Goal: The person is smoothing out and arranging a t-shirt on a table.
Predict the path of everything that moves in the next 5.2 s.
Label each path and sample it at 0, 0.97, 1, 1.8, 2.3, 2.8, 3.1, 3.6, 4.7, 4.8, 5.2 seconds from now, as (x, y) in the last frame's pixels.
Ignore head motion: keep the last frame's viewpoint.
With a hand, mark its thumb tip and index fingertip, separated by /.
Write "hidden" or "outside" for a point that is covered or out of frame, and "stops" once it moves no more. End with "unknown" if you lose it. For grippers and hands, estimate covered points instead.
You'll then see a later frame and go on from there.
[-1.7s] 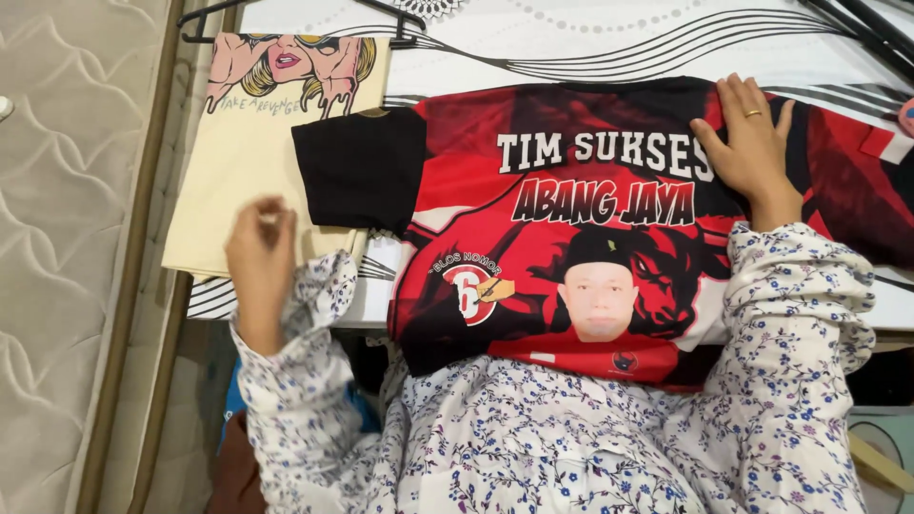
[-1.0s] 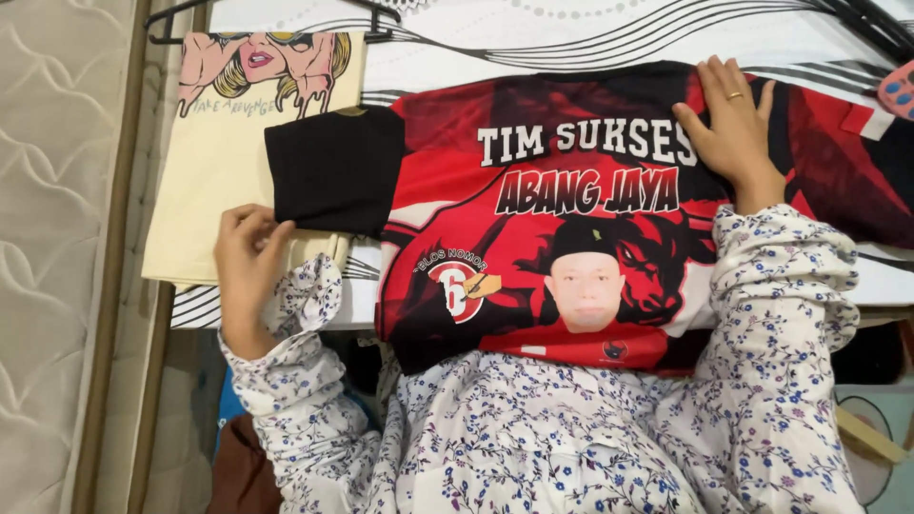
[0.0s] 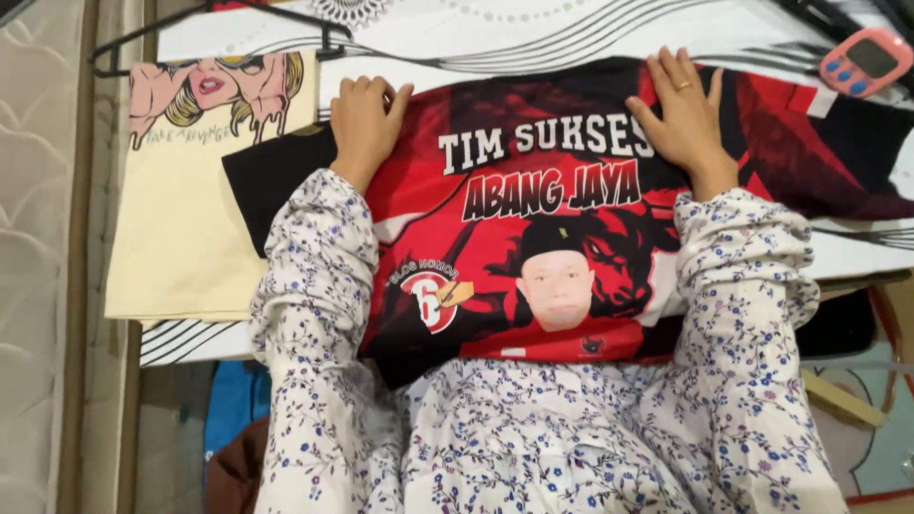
left hand: (408, 91)/(387, 102) (461, 128)/(459, 101) (476, 139)/(474, 107) (494, 156)/(493, 106) (489, 152)/(489, 102) (491, 154)/(491, 102) (492, 155)/(491, 103) (493, 154)/(479, 96) (402, 103)/(385, 82) (399, 101)/(383, 89) (393, 99)/(390, 90)
right hand: (629, 102)/(651, 57) (635, 90)/(648, 43) (635, 90)/(645, 43) (633, 94)/(654, 41) (704, 201)/(743, 152) (554, 186)/(555, 120) (561, 152)/(564, 95) (604, 110)/(625, 62) (618, 97)/(646, 51) (617, 98)/(644, 55) (616, 98)/(641, 57)

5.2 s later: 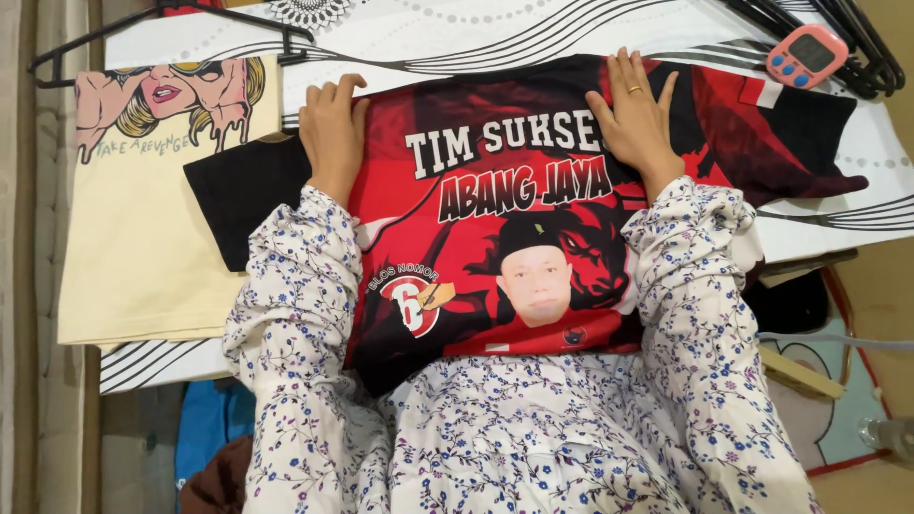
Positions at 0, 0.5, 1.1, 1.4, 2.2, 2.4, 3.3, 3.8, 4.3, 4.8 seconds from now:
left hand: (365, 99)/(361, 89) (467, 153)/(457, 99) (471, 161)/(460, 101) (469, 163)/(461, 104) (459, 293)/(437, 233) (420, 283)/(393, 228) (428, 265)/(395, 210) (425, 258)/(396, 207) (456, 210)/(425, 147) (427, 141)/(401, 96)
right hand: (591, 96)/(614, 55) (559, 118)/(564, 71) (556, 121)/(566, 68) (555, 127)/(565, 75) (564, 249)/(585, 189) (644, 217)/(692, 168) (640, 212)/(679, 164) (581, 222)/(603, 167) (638, 203)/(672, 157) (649, 204)/(681, 158)

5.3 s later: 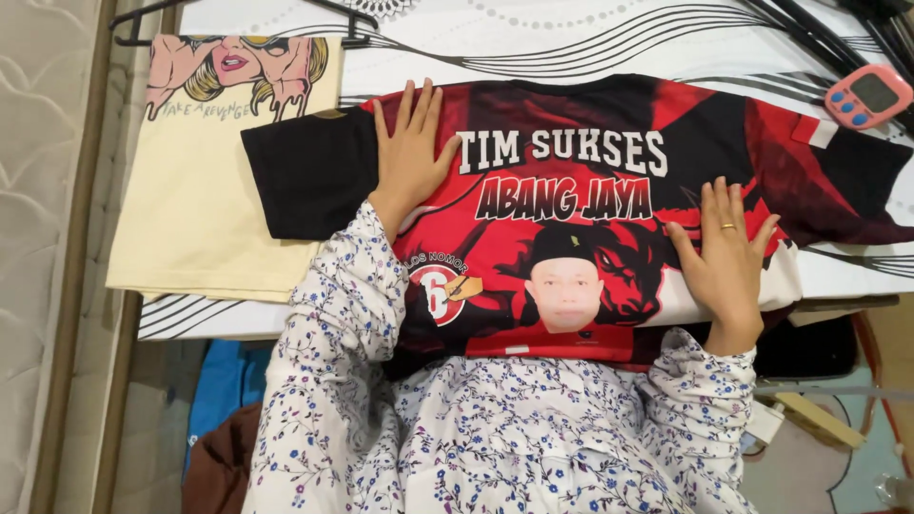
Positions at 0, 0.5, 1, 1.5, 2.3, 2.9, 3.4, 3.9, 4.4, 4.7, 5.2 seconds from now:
left hand: (460, 140)/(438, 88) (473, 153)/(454, 100) stops
right hand: (672, 226)/(712, 184) (672, 226)/(710, 185) (672, 225)/(710, 186) (671, 225)/(709, 186) (671, 224)/(709, 184) (671, 224)/(709, 184) (671, 224)/(708, 185) (673, 225)/(710, 185) (489, 280)/(492, 219) (527, 270)/(532, 214) (658, 235)/(695, 193)

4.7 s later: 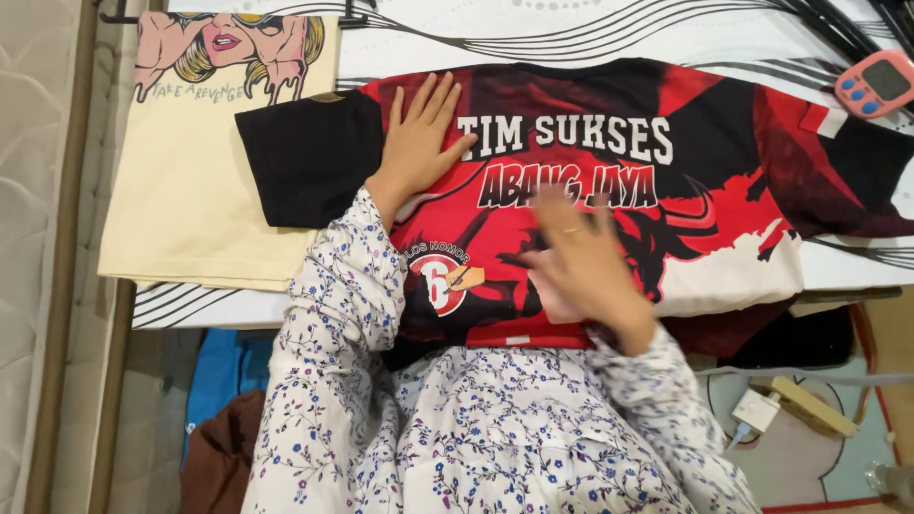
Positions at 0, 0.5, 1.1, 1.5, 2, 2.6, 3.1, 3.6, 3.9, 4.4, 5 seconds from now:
left hand: (474, 138)/(455, 86) (476, 137)/(459, 82) (490, 151)/(479, 95) (491, 151)/(482, 96) (492, 152)/(481, 97) (495, 152)/(483, 95) (480, 136)/(463, 82) stops
right hand: (531, 259)/(536, 201) (665, 223)/(704, 179) (626, 211)/(650, 159) (689, 207)/(726, 166) (606, 146)/(615, 78) (635, 100)/(648, 49) (665, 95)/(680, 49) (646, 100)/(671, 49) (649, 92)/(691, 39) (653, 86)/(701, 29) (639, 97)/(668, 45)

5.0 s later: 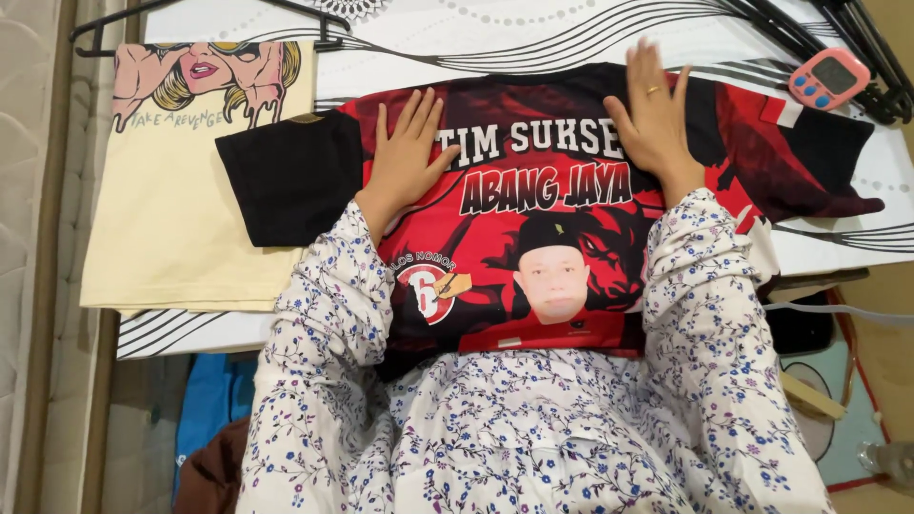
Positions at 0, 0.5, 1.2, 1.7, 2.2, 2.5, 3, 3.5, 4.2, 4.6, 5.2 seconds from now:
left hand: (455, 150)/(438, 100) (442, 138)/(425, 88) (414, 185)/(407, 168) (434, 271)/(473, 212) (435, 294)/(439, 244) (434, 293)/(410, 250) (444, 308)/(406, 261) (433, 305)/(386, 261) (426, 308)/(391, 262) (410, 281)/(388, 253) (398, 266)/(389, 265)

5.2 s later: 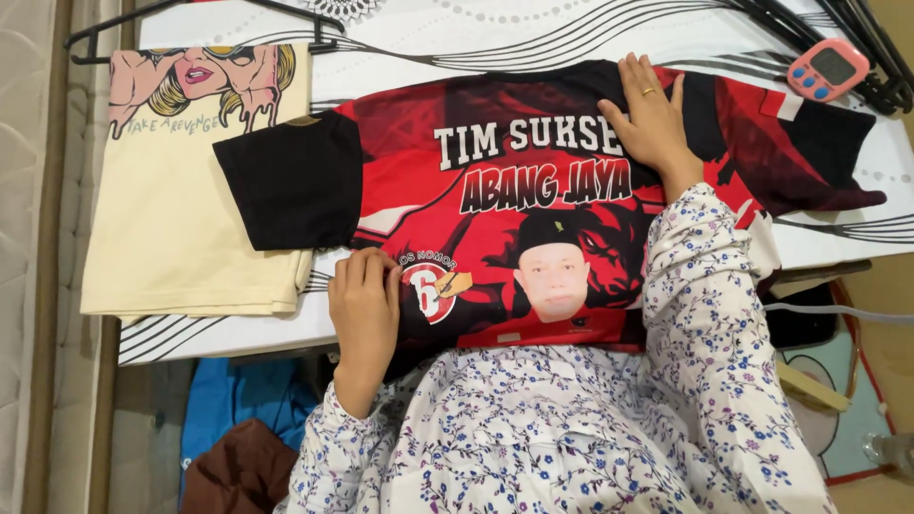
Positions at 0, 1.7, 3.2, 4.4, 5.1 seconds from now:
left hand: (398, 268)/(389, 266) (392, 267)/(381, 266) (392, 273)/(384, 264) (482, 142)/(467, 92) (480, 142)/(466, 93)

